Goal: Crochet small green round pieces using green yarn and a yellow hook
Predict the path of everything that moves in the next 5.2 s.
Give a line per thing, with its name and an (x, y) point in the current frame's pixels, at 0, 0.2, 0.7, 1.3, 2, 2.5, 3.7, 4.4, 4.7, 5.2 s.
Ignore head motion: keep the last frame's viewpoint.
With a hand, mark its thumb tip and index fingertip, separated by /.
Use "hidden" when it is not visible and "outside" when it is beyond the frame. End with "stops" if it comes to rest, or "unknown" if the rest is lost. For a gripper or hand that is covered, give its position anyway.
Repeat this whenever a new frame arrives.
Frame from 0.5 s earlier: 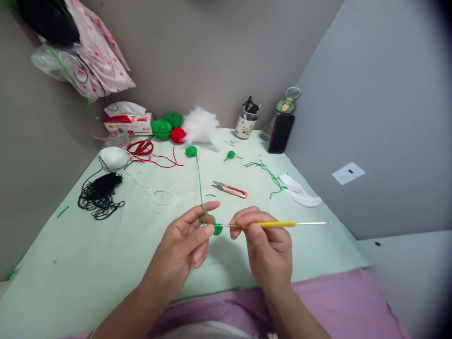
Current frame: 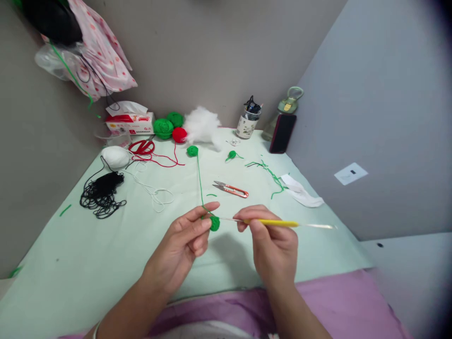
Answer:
yellow-handled crochet hook: (273, 222) (258, 223) (271, 224) (264, 223) (261, 223) (267, 217) (267, 217) (253, 230) (259, 241) (257, 256)
small green crochet piece: (214, 223) (222, 229) (216, 227) (220, 226) (219, 228) (215, 222) (214, 223) (218, 228) (220, 223) (219, 223)
left hand: (218, 218)/(221, 204) (224, 224)/(223, 206) (219, 224)/(219, 207) (222, 223)/(222, 206) (230, 230)/(226, 208) (223, 222)/(217, 198) (221, 220)/(219, 200) (225, 222)/(220, 199) (224, 221)/(218, 199) (226, 218)/(216, 196)
right hand: (244, 220)/(234, 219) (238, 219)/(228, 219) (245, 222)/(231, 222) (242, 219)/(228, 221) (240, 220)/(230, 221) (240, 218)/(230, 218) (244, 216)/(236, 217) (226, 225)/(221, 222) (230, 226)/(222, 218) (232, 233)/(223, 224)

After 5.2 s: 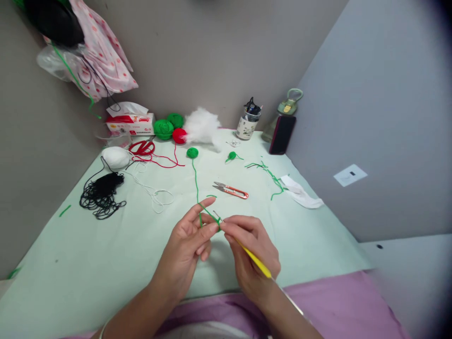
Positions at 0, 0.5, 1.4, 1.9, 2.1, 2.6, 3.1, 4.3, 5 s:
yellow-handled crochet hook: (254, 259) (272, 228) (270, 226) (272, 244) (271, 261) (265, 276) (265, 250) (258, 228) (255, 221)
left hand: (224, 221)/(216, 198) (220, 220)/(219, 203) (222, 227)/(220, 209) (220, 228)/(218, 209) (217, 228)/(216, 209) (217, 230)/(214, 204) (224, 228)/(215, 202) (223, 226)/(221, 204) (226, 232)/(226, 212)
right hand: (231, 235)/(221, 226) (243, 224)/(233, 225) (248, 223)/(234, 229) (241, 235)/(229, 236) (241, 244)/(226, 243) (234, 246)/(220, 241) (233, 237)/(221, 233) (235, 224)/(225, 225) (237, 221)/(228, 225)

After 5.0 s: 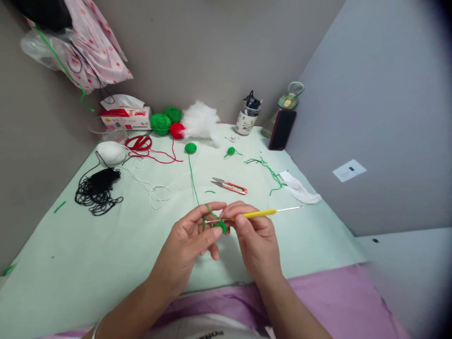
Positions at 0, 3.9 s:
yellow-handled crochet hook: (256, 214) (194, 201)
small green crochet piece: (221, 227) (161, 209)
left hand: (225, 226)/(226, 205) (166, 195)/(166, 194)
right hand: (237, 215)/(227, 219) (324, 199)/(297, 197)

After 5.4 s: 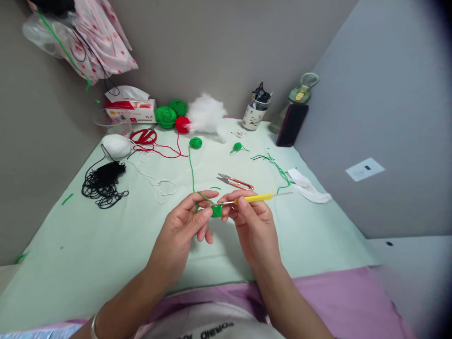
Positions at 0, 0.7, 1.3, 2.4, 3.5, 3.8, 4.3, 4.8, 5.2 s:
yellow-handled crochet hook: (255, 199) (268, 210) (280, 242) (287, 230) (268, 249) (262, 269) (268, 261) (259, 212) (260, 256)
small green crochet piece: (217, 211) (222, 223) (213, 223) (210, 218) (206, 223) (211, 228) (220, 232) (211, 227) (202, 227)
left hand: (216, 206)/(218, 196) (224, 218)/(224, 205) (219, 222)/(216, 205) (218, 216)/(218, 201) (210, 222)/(209, 201) (215, 224)/(217, 204) (224, 223)/(222, 204) (211, 225)/(212, 205) (209, 226)/(205, 204)
right hand: (238, 196)/(229, 199) (246, 208)/(235, 213) (242, 231)/(229, 231) (248, 219)/(235, 220) (233, 233)/(217, 234) (228, 238)/(212, 233) (237, 233)/(220, 231) (237, 210)/(226, 217) (225, 239)/(207, 236)

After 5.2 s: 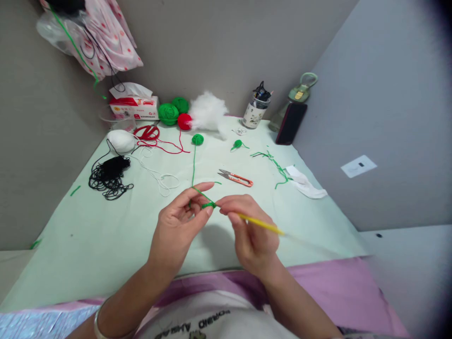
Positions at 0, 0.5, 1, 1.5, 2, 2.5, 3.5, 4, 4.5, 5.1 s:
yellow-handled crochet hook: (259, 223) (259, 199) (258, 193) (256, 224) (234, 243) (257, 195) (265, 200) (267, 201) (263, 201) (261, 197)
left hand: (215, 205)/(212, 187) (212, 201)/(212, 181) (208, 203)/(207, 183) (209, 200)/(212, 182) (212, 201)/(213, 184) (215, 205)/(217, 189) (212, 202)/(214, 199) (212, 201)/(212, 199) (213, 199)/(212, 203) (212, 201)/(210, 208)
right hand: (230, 213)/(215, 209) (233, 197)/(223, 198) (237, 195)/(224, 201) (227, 210)/(214, 206) (220, 212)/(205, 207) (234, 196)/(225, 197) (241, 197)/(233, 197) (243, 196)/(234, 199) (238, 198)/(230, 200) (239, 195)/(230, 201)

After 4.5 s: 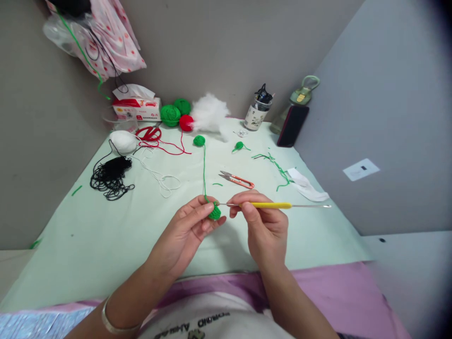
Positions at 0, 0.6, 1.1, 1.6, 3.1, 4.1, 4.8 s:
yellow-handled crochet hook: (268, 205) (266, 202) (258, 201) (262, 203) (269, 226) (263, 213) (266, 203)
small green crochet piece: (215, 213) (215, 217) (214, 211) (220, 214) (213, 212) (226, 217) (224, 209)
left hand: (217, 202)/(215, 206) (216, 204)/(214, 211) (214, 203)/(210, 189) (221, 211)/(219, 198) (216, 207)/(210, 208) (233, 213)/(218, 176) (227, 208)/(217, 179)
right hand: (243, 202)/(235, 204) (243, 199)/(234, 204) (240, 197)/(231, 203) (238, 198)/(231, 199) (236, 217)/(225, 216) (232, 212)/(225, 210) (242, 201)/(233, 200)

